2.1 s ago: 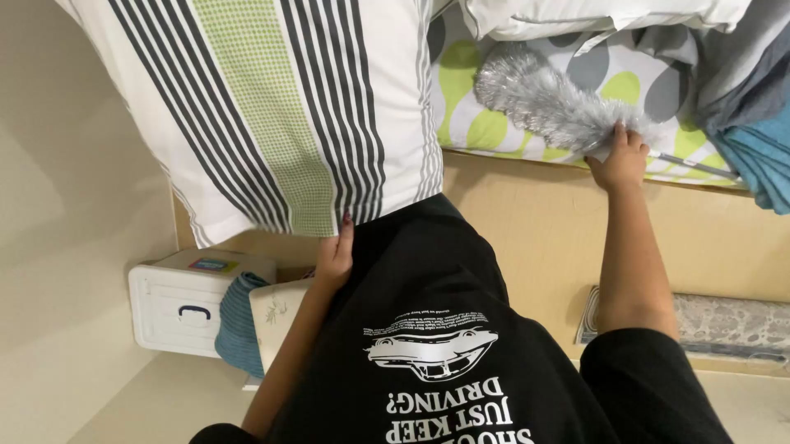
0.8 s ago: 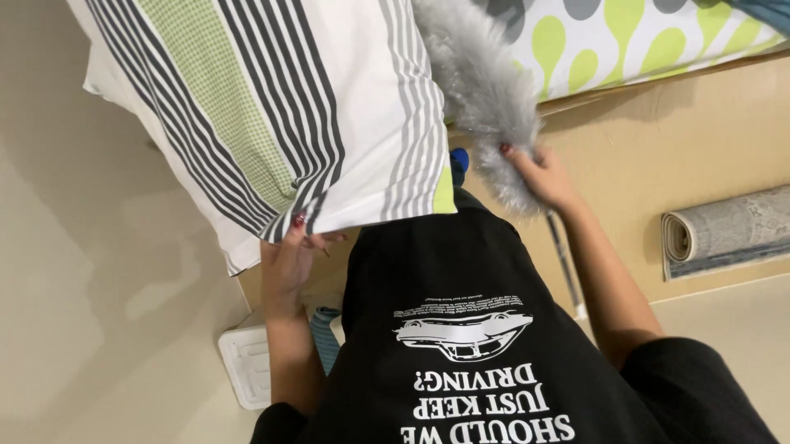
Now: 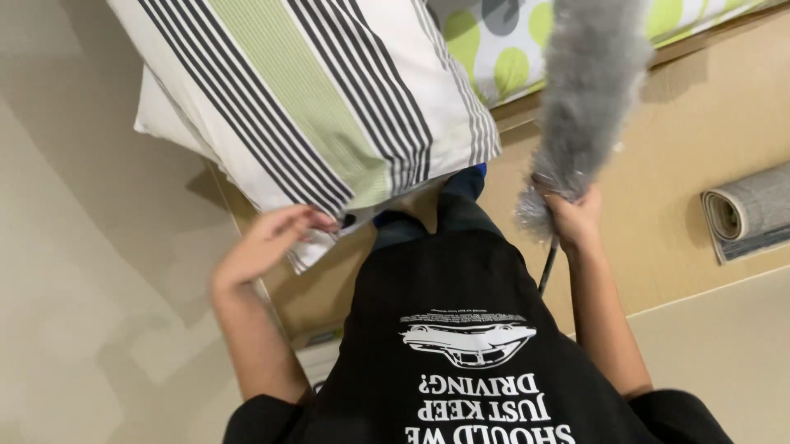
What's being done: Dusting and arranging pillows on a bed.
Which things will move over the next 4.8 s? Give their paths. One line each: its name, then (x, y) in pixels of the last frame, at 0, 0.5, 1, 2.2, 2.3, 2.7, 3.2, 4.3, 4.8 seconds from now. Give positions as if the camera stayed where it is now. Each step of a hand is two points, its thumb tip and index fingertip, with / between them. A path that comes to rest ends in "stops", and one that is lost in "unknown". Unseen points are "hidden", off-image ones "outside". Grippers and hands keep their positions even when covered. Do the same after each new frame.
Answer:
striped and patterned pillow: (302, 80) (295, 43) (257, 18) (265, 16) (266, 9) (287, 13) (272, 35) (282, 52) (309, 78)
fluffy gray duster: (583, 123) (523, 118) (483, 96) (520, 106) (505, 105) (485, 98) (492, 108) (514, 95) (428, 96)
left hand: (308, 219)/(326, 218) outside (439, 7)/(435, 8) (462, 126)/(463, 114) (478, 131)/(474, 123) (475, 72)/(467, 72) outside (388, 188)/(402, 189) (361, 241)/(367, 240)
right hand: (542, 190)/(548, 171) (517, 140)/(504, 153) (479, 139)/(470, 138) (513, 134)/(497, 157) (493, 139)/(488, 160) (480, 141)/(475, 141) (497, 182)/(493, 170) (504, 147)/(506, 145) (427, 130)/(439, 125)

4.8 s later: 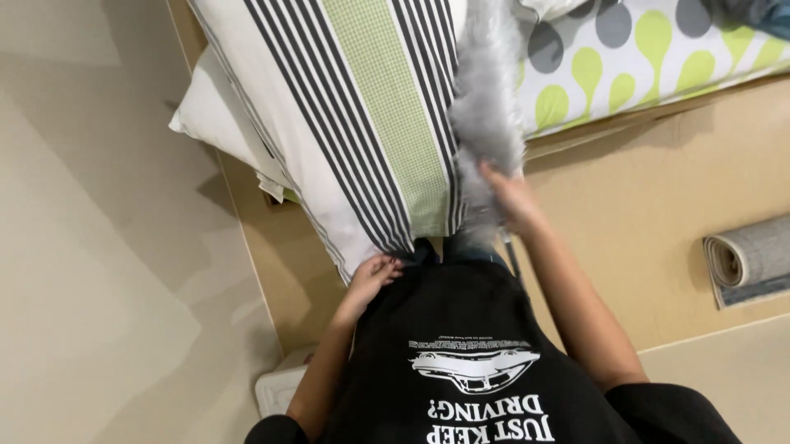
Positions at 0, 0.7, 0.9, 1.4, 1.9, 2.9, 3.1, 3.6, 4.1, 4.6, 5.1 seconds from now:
striped and patterned pillow: (358, 99) (372, 103) (382, 108) (395, 105) (400, 94) (383, 111) (372, 104) (349, 74) (359, 103) (355, 78) (347, 73)
fluffy gray duster: (484, 130) (518, 177) (564, 120) (387, 273) (390, 242) (627, 119) (453, 111) (576, 133) (569, 197) (406, 211) (512, 124)
left hand: (391, 263)/(396, 262) (346, 265)/(363, 268) (352, 272)/(366, 277) (353, 276)/(362, 278) (365, 278)/(375, 281) (338, 249)/(314, 232) (347, 156)/(305, 126) (337, 149)/(294, 128) (333, 154)/(292, 132) (329, 153)/(290, 130) (332, 161)/(297, 137)
right hand: (482, 162)/(489, 157) (511, 240)/(519, 234) (559, 173)/(561, 179) (445, 255)/(405, 245) (476, 219)/(438, 202) (598, 160)/(595, 166) (501, 196)/(501, 168) (563, 196)/(566, 194) (550, 239)/(552, 236) (476, 267)/(472, 251) (515, 218)/(516, 206)

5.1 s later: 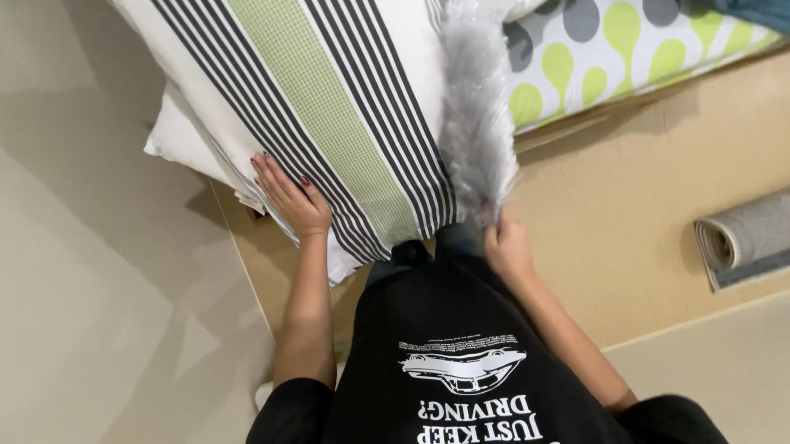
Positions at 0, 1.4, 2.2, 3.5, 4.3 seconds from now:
striped and patterned pillow: (309, 92) (301, 54) (250, 7) (293, 68) (322, 63)
fluffy gray duster: (478, 130) outside outside outside (267, 187)
left hand: (302, 178)/(264, 158) (305, 150)/(268, 138) (291, 140)/(254, 129) (310, 169)/(271, 150) (350, 200)/(321, 186)
right hand: (488, 222)/(488, 210) (473, 60)/(470, 72) outside outside (346, 182)/(328, 177)

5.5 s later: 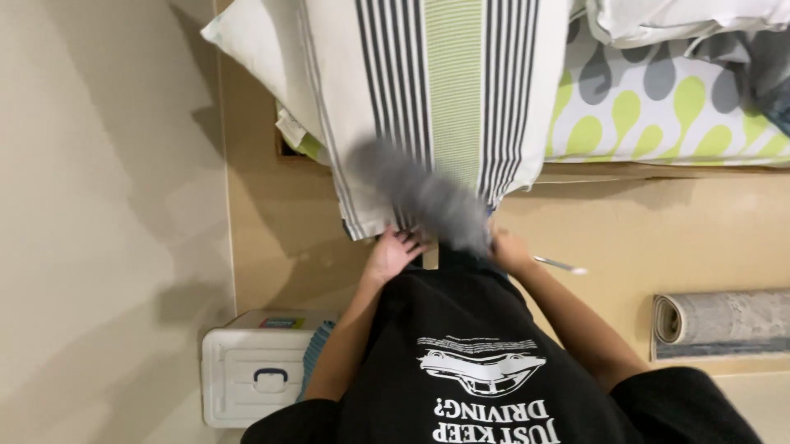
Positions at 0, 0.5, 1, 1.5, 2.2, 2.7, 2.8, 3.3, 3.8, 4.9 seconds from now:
striped and patterned pillow: (434, 86) (420, 92) (406, 61) (399, 48) outside (402, 7) (393, 4) (393, 4) outside (402, 18)
fluffy gray duster: (432, 203) (531, 246) (601, 204) (556, 270) (563, 123) (483, 159) (493, 173) (543, 212) (440, 155) outside
left hand: (392, 228)/(412, 223) (391, 218)/(397, 215) (387, 224)/(393, 231) (388, 221)/(394, 227) (481, 203)/(486, 206) (453, 220)/(459, 218) (450, 230)/(454, 234) (437, 147)/(460, 141) (407, 130)/(372, 86) (348, 124)/(303, 126)
right hand: (487, 248)/(488, 224) (537, 298)/(549, 294) (561, 261)/(564, 262) (529, 300)/(527, 310) (547, 195)/(543, 192) (480, 241)/(484, 229) (483, 248)/(489, 242) (510, 261)/(515, 260) (494, 206)/(492, 190) (541, 81)/(539, 70)

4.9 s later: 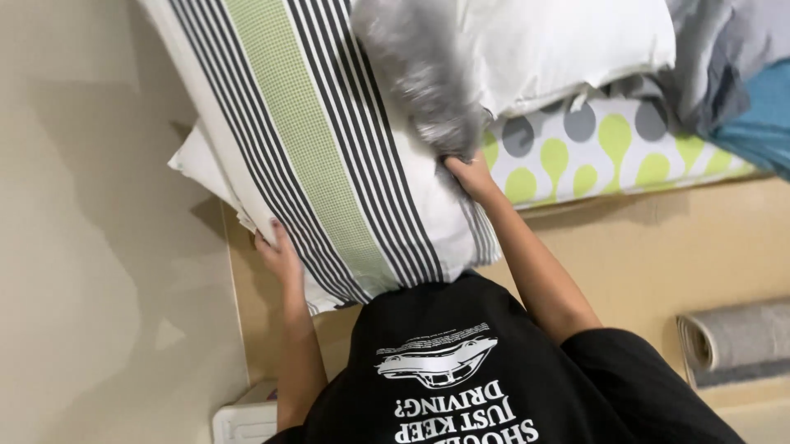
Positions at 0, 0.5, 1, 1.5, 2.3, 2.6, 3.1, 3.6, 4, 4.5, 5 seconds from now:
striped and patterned pillow: (321, 123) (441, 119) (305, 152) (281, 147) (313, 129) (332, 153) (317, 151) (320, 134) (311, 138) (300, 141) (301, 155)
fluffy gray duster: (426, 80) outside (272, 67) (261, 76) (216, 333) (459, 200) (274, 277) (331, 217) (368, 172) (452, 142) (484, 183)
left hand: (284, 221)/(249, 227) (266, 189)/(287, 182) (312, 256)/(328, 239) (262, 288)/(266, 273) (232, 302)/(248, 284) (246, 307)/(262, 296) (236, 304)/(253, 306) (247, 306)/(266, 309) (248, 294)/(261, 308) (209, 289)/(186, 282) (371, 113)/(328, 110)
right hand: (446, 158)/(447, 146) outside (290, 89)/(278, 79) (301, 129)/(302, 136) (271, 315)/(265, 299) (451, 249)/(453, 245) (349, 289)/(346, 272) (396, 264)/(398, 242) (421, 238)/(420, 218) (465, 197)/(473, 196) (493, 217)/(501, 224)

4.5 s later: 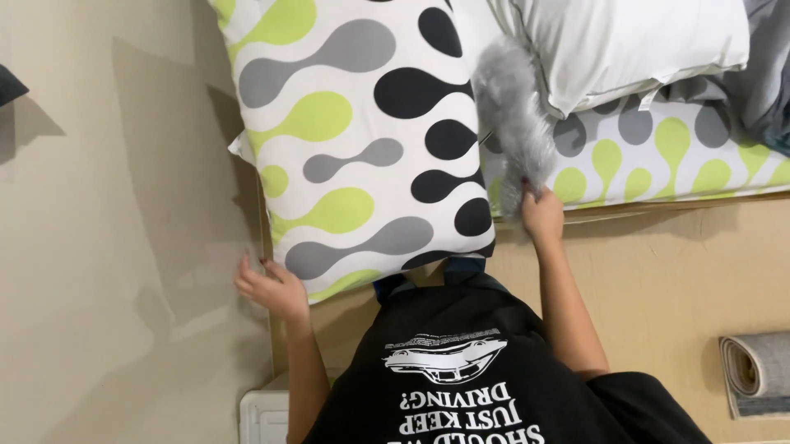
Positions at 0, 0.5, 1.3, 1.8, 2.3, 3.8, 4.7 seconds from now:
striped and patterned pillow: (358, 123) (365, 134) (358, 144) (358, 145) (358, 145) (337, 101) (351, 83)
fluffy gray duster: (516, 130) (541, 176) (562, 176) (564, 174) (350, 144) outside outside
left hand: (266, 263)/(245, 255) (448, 90)/(405, 85) (418, 79)/(406, 82) (342, 82)/(353, 80) (319, 168)/(288, 153) (318, 153)/(287, 137) (317, 147)/(287, 131)
right hand: (527, 188)/(532, 187) (550, 211)/(555, 221) (565, 193)/(568, 200) (565, 185)/(566, 190) (449, 204)/(439, 184) outside/(532, 3) outside

